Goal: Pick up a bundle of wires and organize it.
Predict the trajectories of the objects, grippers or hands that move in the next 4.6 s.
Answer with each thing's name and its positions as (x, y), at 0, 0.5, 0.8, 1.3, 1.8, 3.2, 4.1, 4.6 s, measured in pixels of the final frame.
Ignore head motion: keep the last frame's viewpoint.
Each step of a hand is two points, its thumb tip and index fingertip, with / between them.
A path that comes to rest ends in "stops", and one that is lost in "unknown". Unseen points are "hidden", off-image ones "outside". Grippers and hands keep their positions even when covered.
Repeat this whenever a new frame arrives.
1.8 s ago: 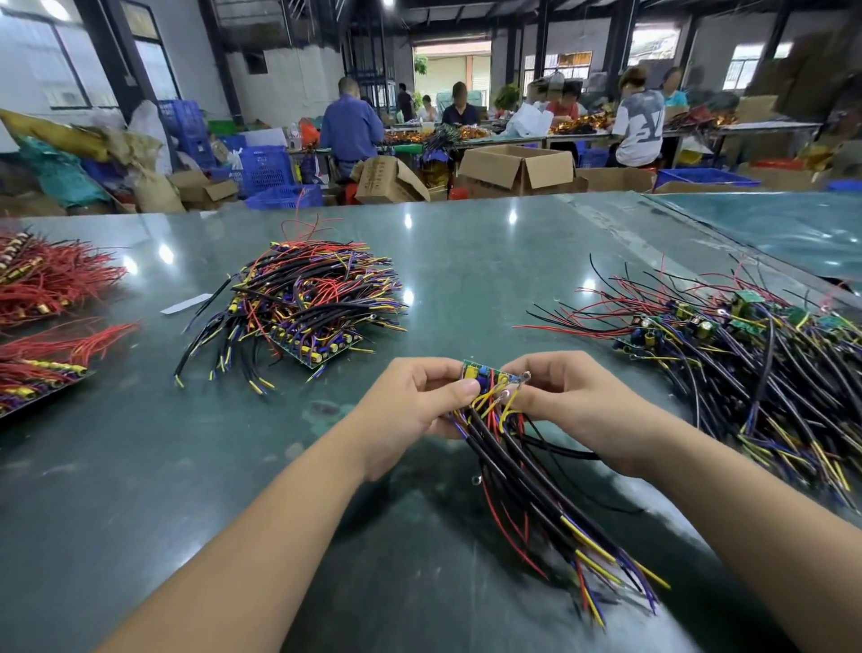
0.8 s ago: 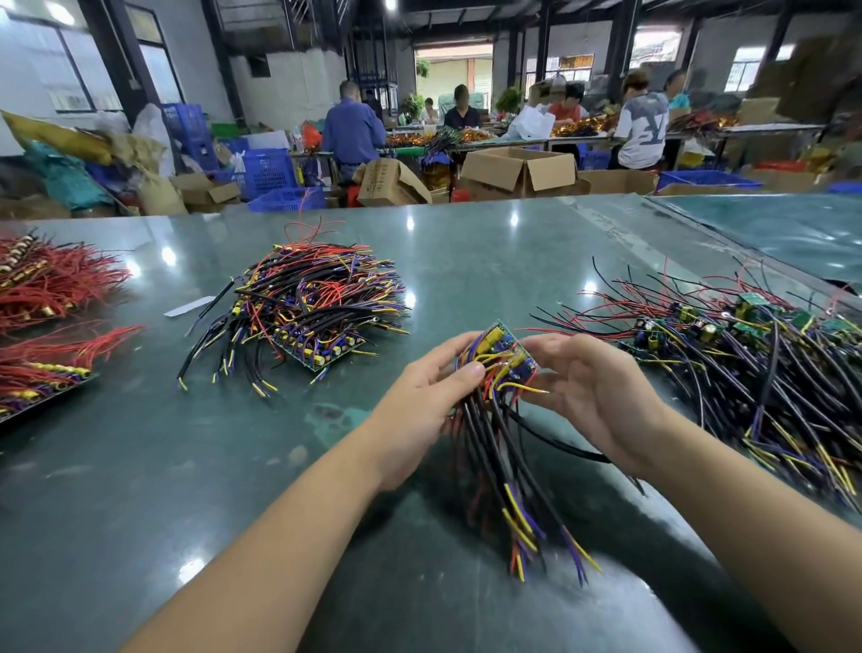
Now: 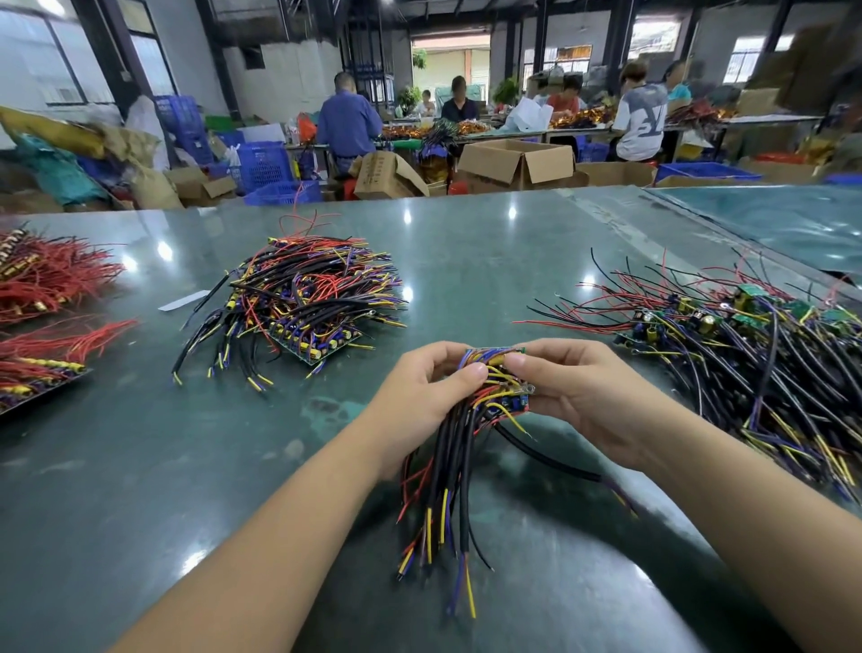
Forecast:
bundle of wired circuit boards: (478, 401) (471, 403) (468, 406) (497, 342) (462, 359) (472, 353) (329, 350) (329, 350)
left hand: (483, 370)/(494, 362) (489, 377)/(498, 360) (487, 376)/(499, 362) (477, 387)/(499, 347) (493, 382)/(496, 366) (481, 368)/(497, 357) (398, 298)/(439, 321) (445, 334)/(463, 352)
right hand: (509, 364)/(489, 368) (513, 361)/(492, 367) (518, 366)/(495, 371) (540, 334)/(519, 328) (503, 379)/(488, 356) (516, 365)/(486, 363) (523, 357)/(523, 373) (517, 382)/(508, 383)

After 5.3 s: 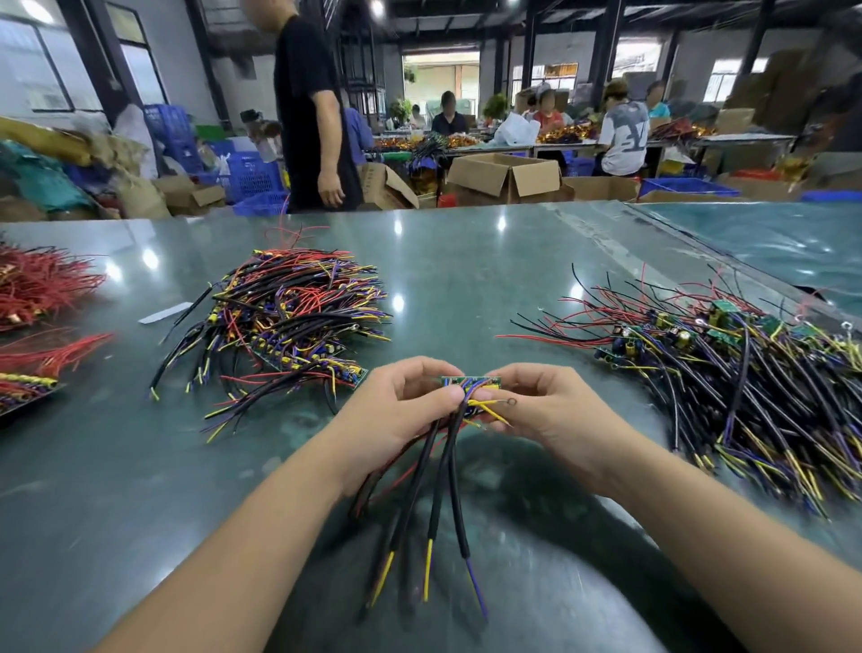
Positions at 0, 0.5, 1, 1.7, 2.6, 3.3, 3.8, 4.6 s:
small circuit board with black cable and red lead: (482, 390) (482, 389) (484, 388) (515, 362) (486, 401) (466, 405) (469, 429) (479, 401)
left hand: (459, 395)/(468, 383) (458, 393)/(473, 384) (475, 394)/(477, 391) (447, 379)/(459, 380) (473, 380)/(480, 375) (435, 351)/(432, 354) (442, 376)/(452, 373) (450, 376)/(457, 381)
right hand: (471, 400)/(467, 399) (475, 396)/(463, 397) (488, 392)/(477, 389) (513, 349)/(501, 352) (483, 394)/(470, 391) (472, 426)/(448, 411) (469, 454)/(453, 433) (489, 416)/(467, 397)

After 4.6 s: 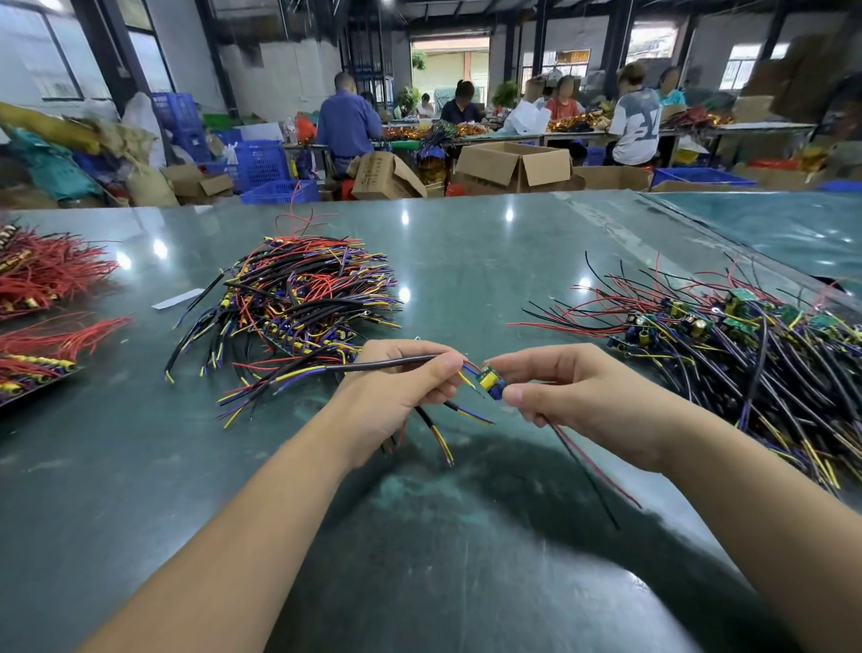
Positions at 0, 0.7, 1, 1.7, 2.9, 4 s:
small circuit board with black cable and red lead: (492, 384) (487, 383) (494, 364) (490, 385) (485, 368) (452, 339)
left hand: (463, 359)/(470, 364) (462, 366)/(475, 363) (463, 350)/(477, 345) (474, 368)/(475, 374) (470, 354)/(472, 356) (417, 324)/(400, 310)
right hand: (502, 399)/(480, 380) (515, 387)/(504, 391) (507, 371)/(503, 379) (504, 386)/(509, 399) (499, 381)/(501, 394) (527, 346)/(537, 359)

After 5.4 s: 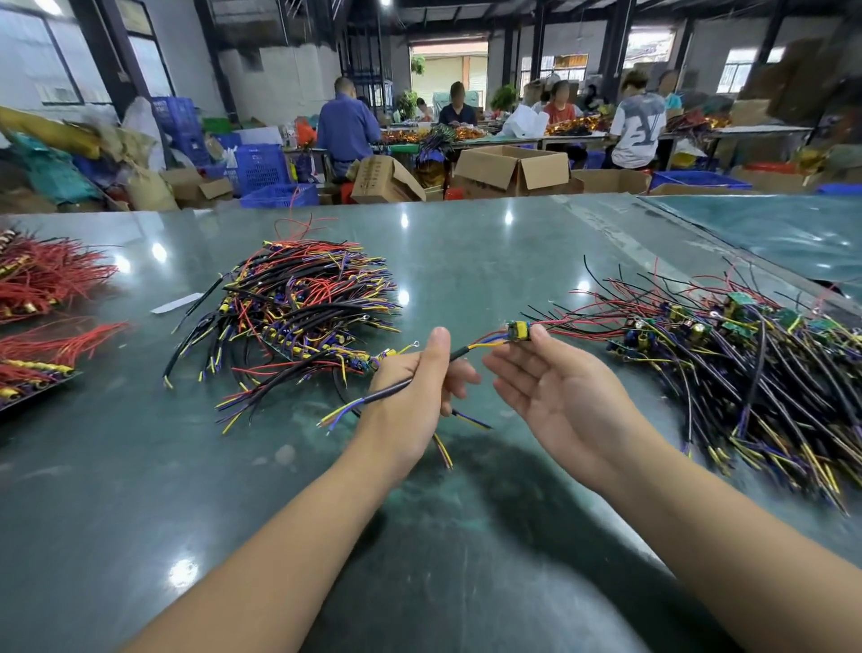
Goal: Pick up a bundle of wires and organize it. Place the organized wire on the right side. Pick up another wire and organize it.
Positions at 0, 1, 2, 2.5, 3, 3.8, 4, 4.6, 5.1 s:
small circuit board with black cable and red lead: (517, 331) (584, 307) (771, 267) hidden hidden hidden hidden hidden hidden
small circuit board with black cable and red lead: hidden hidden hidden (399, 361) (375, 378) (461, 374) (493, 361) (485, 368) (489, 381)
small circuit board with black cable and red lead: hidden hidden hidden hidden (368, 382) (449, 373) (481, 354) (471, 367) (478, 374)
left hand: (438, 325)/(481, 376) (432, 322)/(481, 349) (399, 311)/(468, 337) (355, 299)/(402, 303) (381, 386)/(392, 367) (458, 378)/(474, 355) (482, 372)/(488, 362) (463, 365)/(464, 352) (470, 376)/(466, 360)
right hand: (526, 325)/(502, 335) (589, 297)/(576, 309) (762, 252)/(745, 276) (675, 196)/(667, 204) (492, 370)/(464, 367) (457, 371)/(437, 407) (488, 358)/(476, 375) (493, 361)/(482, 350) (495, 369)/(482, 358)

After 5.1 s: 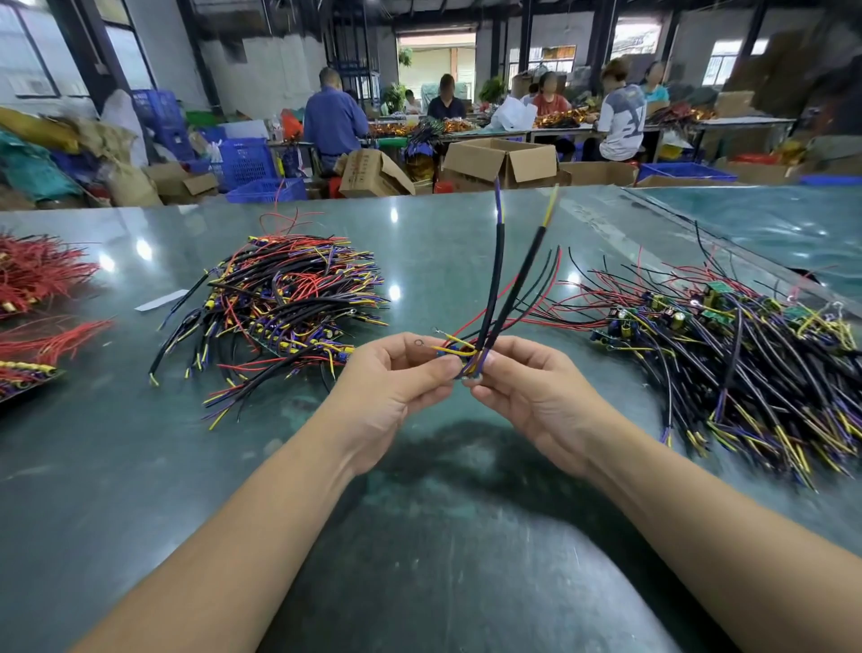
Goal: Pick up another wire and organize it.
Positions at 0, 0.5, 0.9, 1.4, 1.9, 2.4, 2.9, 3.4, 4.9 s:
small circuit board with black cable and red lead: (475, 370) (475, 382) (470, 380) (470, 386) (455, 415) (434, 384) (432, 368) (437, 362) (415, 355)
small circuit board with black cable and red lead: (463, 364) (457, 375) (453, 372) (396, 344) (378, 326) stops
left hand: (456, 366)/(452, 351) (450, 376)/(457, 365) (446, 368)/(461, 358) (397, 343)/(382, 309) (472, 386)/(475, 372) (436, 355)/(444, 356) (422, 339)/(427, 309) (410, 337)/(413, 335) (374, 316)/(390, 327)
right hand: (480, 358)/(468, 349) (473, 372)/(456, 364) (472, 374)/(458, 362) (469, 373)/(465, 371) (442, 407)/(440, 409) (483, 348)/(451, 371) (480, 351)/(477, 358) (489, 350)/(488, 359) (455, 368)/(458, 378)

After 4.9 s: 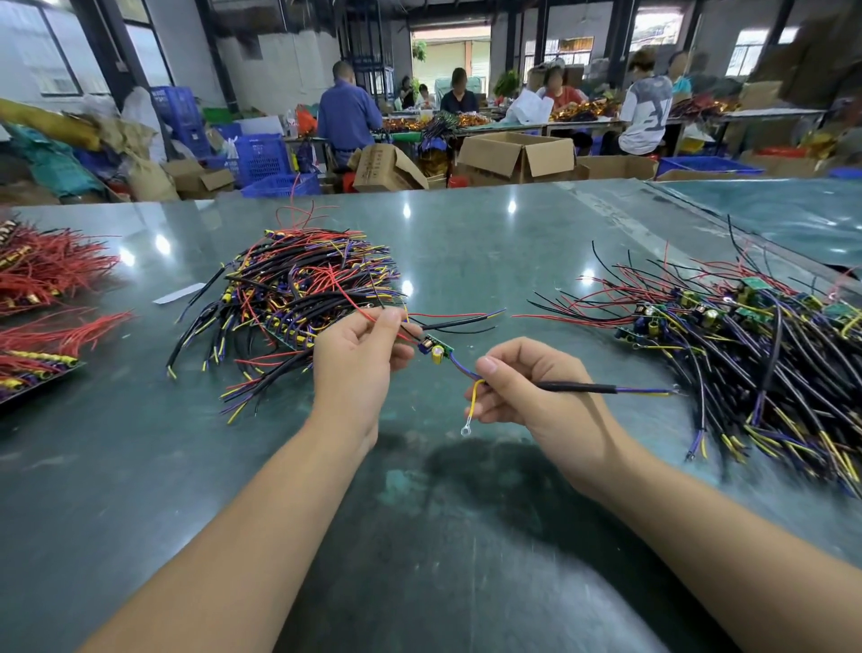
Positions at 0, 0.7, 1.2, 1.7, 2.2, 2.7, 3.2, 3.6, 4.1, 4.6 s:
small circuit board with black cable and red lead: (435, 349) (427, 358) (451, 340) (449, 350) (437, 357) (438, 355) (446, 339) (438, 340) (431, 327) (437, 337)
left hand: (392, 309)/(409, 320) (315, 297)/(325, 300) (335, 271)/(384, 294) (463, 352)/(458, 337) (472, 351)/(465, 351) (453, 334)/(463, 339) (456, 333)/(470, 325) (457, 325)/(459, 332) (439, 319)/(442, 318) (452, 329)/(457, 325)
right hand: (476, 363)/(480, 374) (476, 367)/(474, 379) (504, 346)/(492, 359) (500, 357)/(490, 361) (485, 368)/(484, 366) (492, 357)/(496, 352) (516, 346)/(525, 335) (513, 349)/(515, 337) (608, 309)/(573, 305) (546, 317)/(517, 326)

